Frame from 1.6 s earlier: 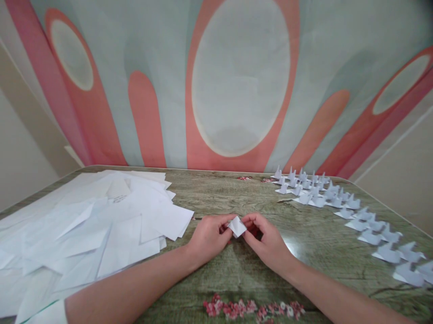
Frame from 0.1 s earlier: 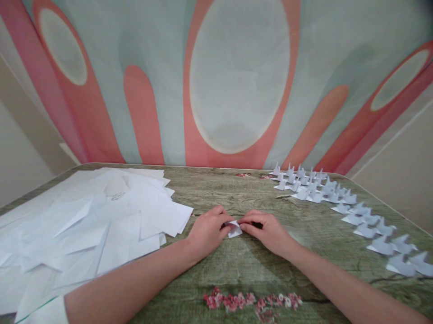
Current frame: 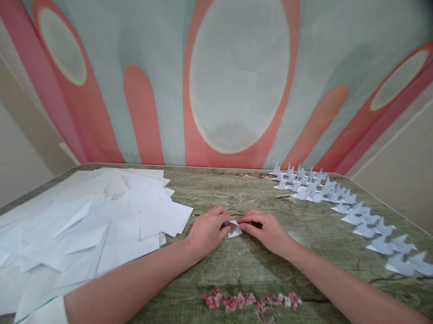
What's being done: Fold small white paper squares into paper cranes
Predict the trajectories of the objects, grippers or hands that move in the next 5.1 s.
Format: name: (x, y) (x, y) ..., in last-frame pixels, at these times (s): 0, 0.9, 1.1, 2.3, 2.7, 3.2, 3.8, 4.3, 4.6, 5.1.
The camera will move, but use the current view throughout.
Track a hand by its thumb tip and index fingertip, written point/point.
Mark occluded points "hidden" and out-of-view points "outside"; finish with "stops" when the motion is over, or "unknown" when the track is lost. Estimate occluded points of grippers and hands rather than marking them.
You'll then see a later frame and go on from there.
left hand: (232, 227)/(237, 225) (232, 225)/(239, 225) (232, 224)/(239, 224) (231, 225)/(241, 224) (234, 225)/(243, 222) (235, 224)/(244, 220) (238, 227)/(244, 224) (237, 225)/(245, 222) (237, 224)/(244, 224) (237, 224)/(242, 227)

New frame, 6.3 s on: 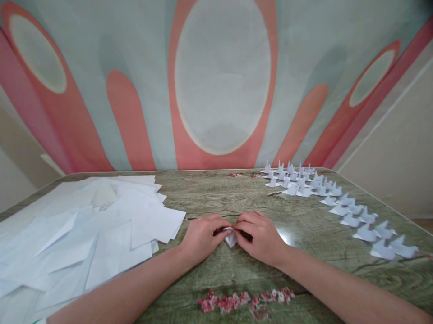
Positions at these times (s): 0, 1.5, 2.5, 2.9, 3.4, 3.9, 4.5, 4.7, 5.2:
left hand: (230, 231)/(234, 230) (229, 238)/(227, 239) (231, 239)/(226, 244) (237, 251)/(229, 244) (239, 258)/(232, 237) (238, 258)/(232, 240) (238, 265)/(232, 238) (238, 264)/(232, 237) (232, 251)/(227, 240)
right hand: (236, 232)/(234, 235) (237, 236)/(235, 236) (237, 234)/(237, 237) (238, 235)/(235, 237) (243, 233)/(236, 238) (238, 238)/(238, 242) (244, 230)/(236, 238) (245, 228)/(236, 234) (240, 235)/(234, 241)

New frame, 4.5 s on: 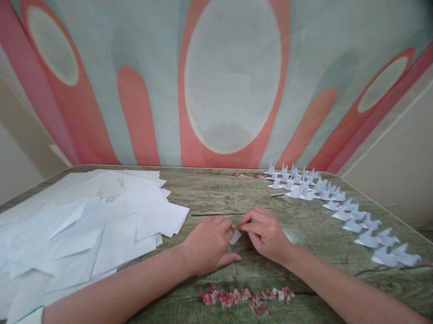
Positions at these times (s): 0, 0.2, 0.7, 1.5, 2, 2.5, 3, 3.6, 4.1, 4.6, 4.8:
partly folded white paper: (235, 236) (234, 237) (231, 234) (230, 234) (227, 232) (227, 230) (229, 232) (232, 233) (233, 235) stops
left hand: (240, 262)/(234, 236) (240, 261)/(235, 234) (234, 248)/(229, 237) (235, 246)/(232, 231) (232, 242)/(233, 232) (231, 237)/(232, 227) (224, 232)/(229, 229) (229, 229)/(232, 231) (229, 227)/(229, 234) (230, 232)/(238, 230) (230, 234)/(239, 231)
right hand: (247, 229)/(239, 236) (247, 226)/(239, 232) (242, 233)/(236, 239) (239, 234)/(232, 230) (236, 236)/(232, 231) (236, 232)/(231, 229) stops

